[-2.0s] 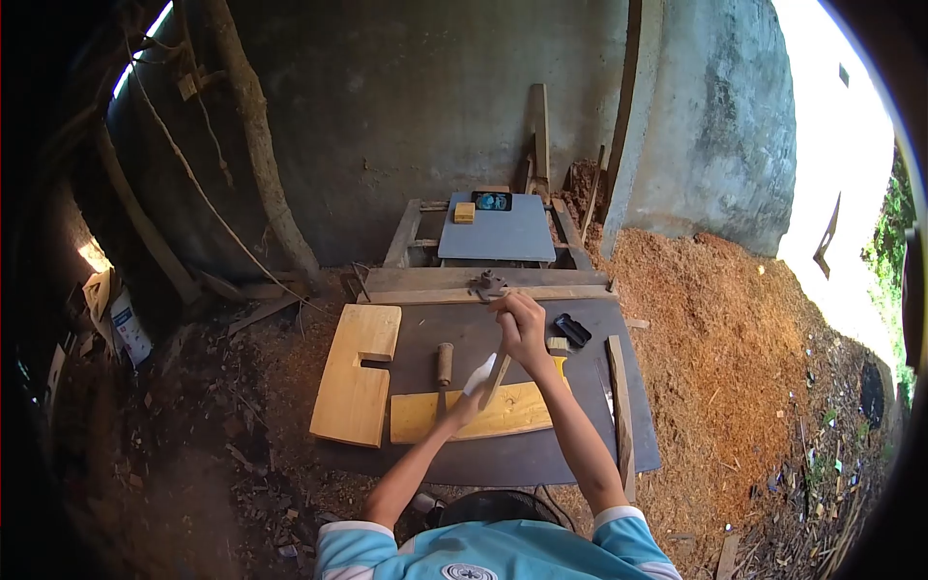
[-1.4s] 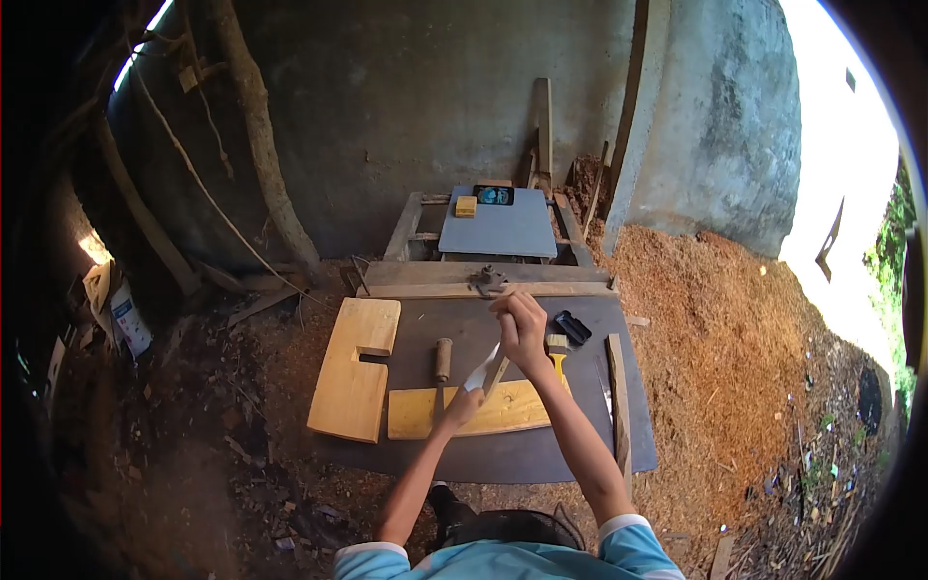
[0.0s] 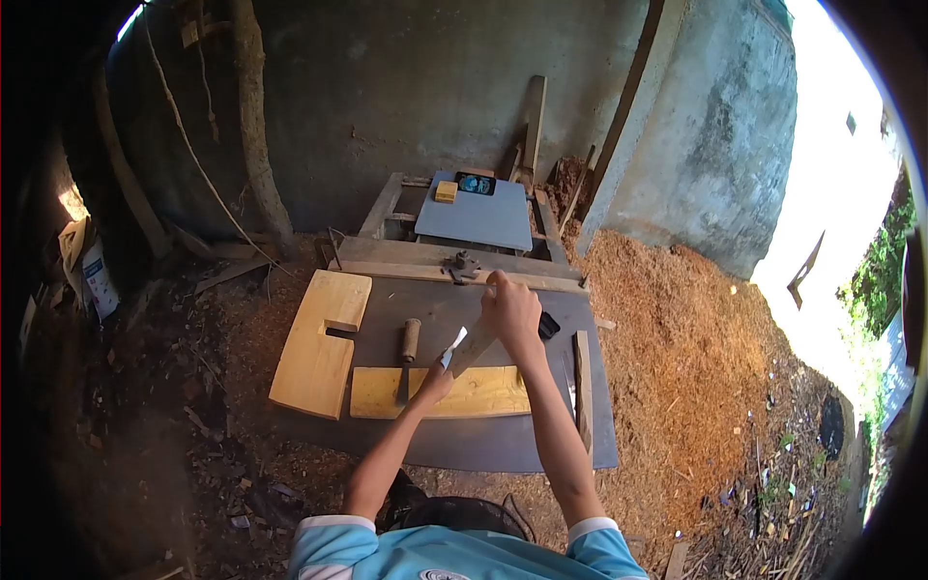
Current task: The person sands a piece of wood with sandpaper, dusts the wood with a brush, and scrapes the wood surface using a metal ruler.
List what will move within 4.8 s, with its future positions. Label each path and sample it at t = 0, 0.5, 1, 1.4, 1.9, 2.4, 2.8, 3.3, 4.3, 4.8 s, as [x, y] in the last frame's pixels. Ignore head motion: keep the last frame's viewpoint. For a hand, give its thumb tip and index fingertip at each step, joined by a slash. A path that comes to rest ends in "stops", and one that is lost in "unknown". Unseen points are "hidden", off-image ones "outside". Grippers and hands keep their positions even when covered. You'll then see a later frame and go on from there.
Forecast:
white sandpaper sheet: [452, 348] [460, 342] [461, 331] [449, 346] [445, 352] [460, 336] [496, 272] [466, 319] [472, 342] [478, 335]
left hand: [450, 367]/[455, 341] [456, 363]/[463, 342] [458, 349]/[465, 331] [460, 350]/[463, 338] [463, 350]/[464, 337] [474, 337]/[478, 329] [482, 307]/[495, 289] [464, 347]/[472, 326] [464, 369]/[470, 339] [464, 363]/[480, 331]
right hand: [490, 292]/[499, 279] [504, 292]/[512, 280] [495, 299]/[503, 282] [491, 293]/[494, 281] [496, 296]/[495, 283] [514, 301]/[512, 287] [499, 301]/[500, 285] [482, 290]/[499, 276] [493, 291]/[507, 278] [497, 298]/[512, 286]

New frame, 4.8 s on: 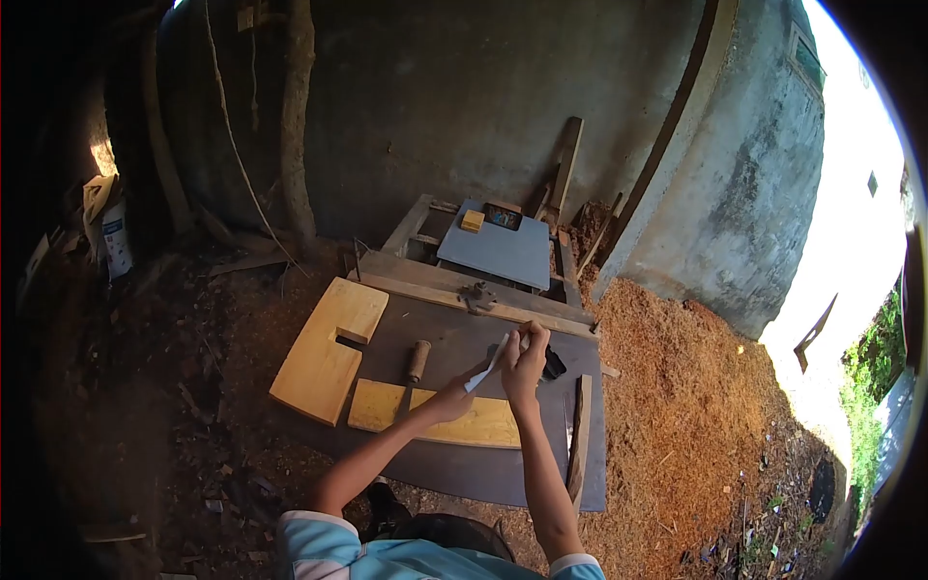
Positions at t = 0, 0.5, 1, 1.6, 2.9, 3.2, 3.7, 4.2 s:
thin brown wooden slat: [497, 365] [492, 363] hidden hidden [458, 359] [461, 360] [466, 359] [481, 357]
white sandpaper sheet: [487, 365] [482, 355] [487, 365] [478, 349] [474, 357] [476, 377] [482, 375] [489, 387]
left hand: [469, 391]/[489, 363] [471, 384]/[483, 367] [477, 383]/[498, 351] [470, 373]/[486, 348] [451, 324]/[472, 302] [458, 313]/[481, 304] [469, 305]/[487, 290] [487, 304]/[505, 289]
right hand: [512, 333]/[528, 323] [506, 334]/[519, 327] [512, 329]/[521, 331] [489, 324]/[499, 321] [466, 383]/[459, 356] [472, 384]/[467, 366] [471, 383]/[468, 356] [476, 397]/[471, 373]

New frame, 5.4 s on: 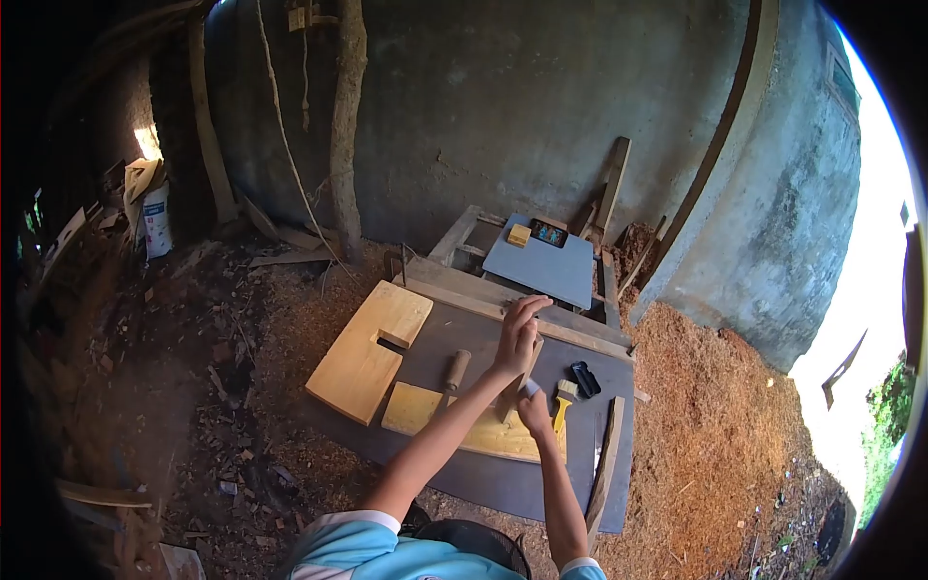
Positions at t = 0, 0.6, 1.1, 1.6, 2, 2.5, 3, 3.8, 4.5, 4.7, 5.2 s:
thin brown wooden slat: [521, 373] [521, 373] [518, 378] [480, 369] [466, 372] [462, 376] [496, 388] [513, 379] [493, 363] [489, 364] [474, 373]
white sandpaper sheet: [529, 389] [541, 373] [527, 393] [494, 387] [468, 376] [475, 389] [511, 391] [554, 368] [530, 368] [510, 376] [516, 390]
left hand: [533, 321]/[547, 302] [546, 316]/[546, 319] [538, 333]/[539, 325] [469, 323]/[472, 325] [457, 339]/[459, 344] [445, 348]/[443, 362] [507, 351]/[515, 355] [527, 336]/[543, 328] [496, 332]/[500, 332] [488, 338]/[495, 324] [481, 341]/[468, 344]
right hand: [521, 394]/[513, 379] [520, 390]/[521, 357] [509, 400]/[504, 385] [488, 403]/[487, 383] [475, 395]/[472, 360] [479, 395]/[480, 374] [500, 403]/[504, 369] [515, 395]/[524, 360] [488, 400]/[499, 352] [484, 403]/[493, 361] [506, 406]/[498, 373]

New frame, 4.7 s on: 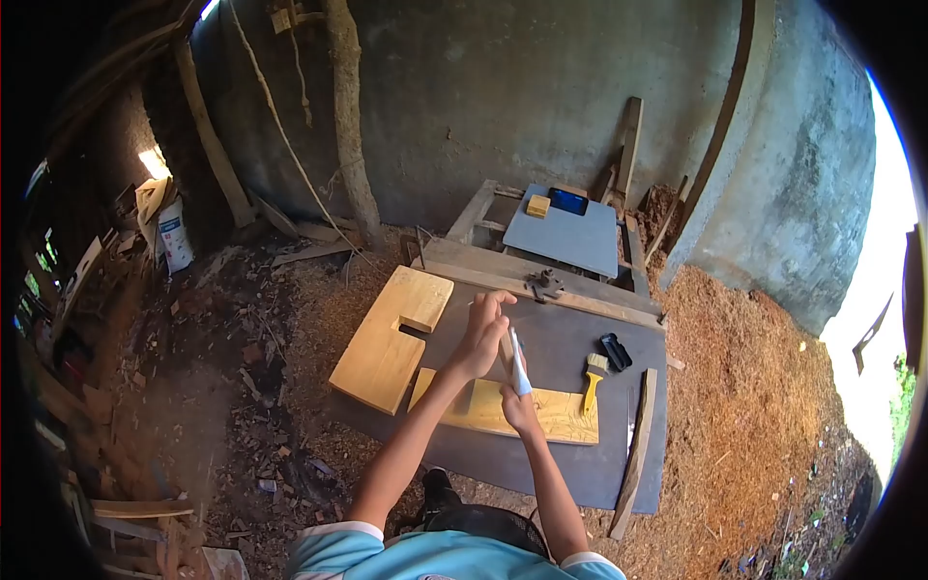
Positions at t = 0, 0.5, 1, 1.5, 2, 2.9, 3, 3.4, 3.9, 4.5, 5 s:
thin brown wooden slat: [506, 347] [491, 358] [513, 371] [481, 379] [494, 365] [509, 366] [511, 367] [517, 362] [534, 362] [530, 366] [531, 370]
white sandpaper sheet: [518, 365] [529, 386] [607, 386] [520, 418] [480, 436] [559, 361] [572, 358] stops
yellow-handled paintbrush: [593, 378] [593, 378] [593, 378] [593, 378] [593, 378] [593, 378] [593, 378] [601, 368] [584, 397] [611, 306] [604, 328]
left hand: [503, 320]/[511, 304] [495, 323]/[483, 327] [510, 317]/[504, 332] [448, 343]/[457, 355] [494, 292]/[491, 293] [514, 307]/[529, 313] [512, 305]/[526, 313] [519, 306]/[544, 310] [528, 289]/[577, 314] [525, 298]/[570, 321] [554, 321]/[570, 335]
right hand: [507, 387]/[513, 341] [532, 387]/[522, 353] [520, 364]/[515, 314] [517, 414]/[513, 386] [520, 421]/[525, 391] [534, 369]/[540, 357] [556, 352]/[559, 351] [604, 385]/[609, 369] [621, 405]/[615, 404] [642, 342]/[633, 324] [635, 343]/[628, 269]

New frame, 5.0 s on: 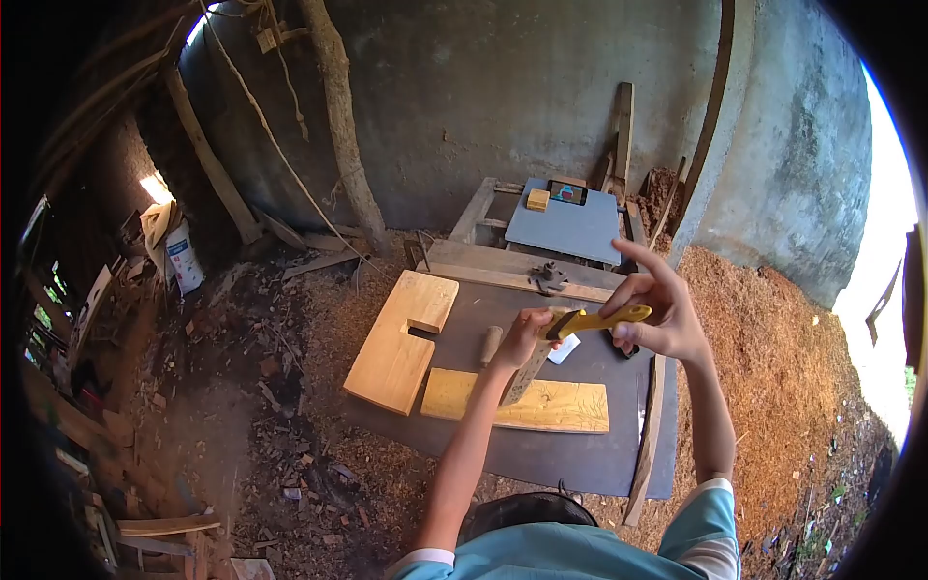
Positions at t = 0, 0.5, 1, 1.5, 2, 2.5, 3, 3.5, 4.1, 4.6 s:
thin brown wooden slat: [531, 364] [566, 360] [546, 362] [521, 366] [518, 352] [523, 350] [522, 349] [518, 354] [516, 358] [512, 360]
yellow-handled paintbrush: [587, 320] [618, 316] [621, 309] [576, 352] [560, 386] [558, 383] [576, 343] [552, 344] [543, 336] [548, 357]
left hand: [549, 315]/[567, 328] [585, 306]/[610, 339] [553, 302]/[598, 332] [535, 307]/[564, 321] [535, 290]/[553, 301] [541, 290]/[554, 297] [540, 286]/[555, 297] [534, 286]/[551, 292] [522, 284]/[544, 293] [515, 281]/[539, 290]
right hand: [618, 334]/[608, 262] [595, 329]/[596, 321] [595, 315]/[588, 316] [560, 361]/[553, 340] [558, 386]/[537, 385] [557, 382]/[541, 377] [557, 356]/[551, 348] [545, 354]/[536, 344] [541, 348]/[532, 337] [541, 362]/[535, 352]

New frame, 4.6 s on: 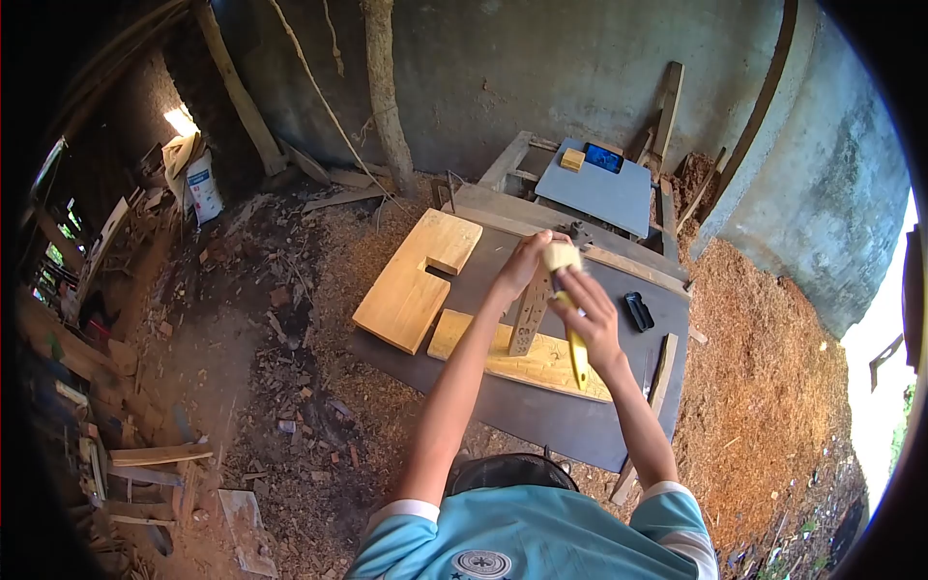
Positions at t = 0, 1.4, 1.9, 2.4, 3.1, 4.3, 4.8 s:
thin brown wooden slat: [531, 307] [549, 301] [546, 297] [529, 288] [546, 305] [537, 303] [537, 292]
yellow-handled paintbrush: [568, 309] [601, 300] [571, 344] [546, 346] [561, 348] [558, 309] [548, 369]
left hand: [546, 226]/[568, 240] [578, 236]/[596, 241] [540, 218]/[565, 235] [522, 239]/[530, 237] [556, 248]/[570, 256] [507, 228]/[549, 238] [511, 227]/[549, 237]
right hand: [561, 312]/[557, 301] [589, 305]/[586, 295] [558, 342]/[555, 339] [531, 350]/[527, 348] [554, 351]/[549, 343] [553, 322]/[548, 311] [543, 369]/[540, 365]

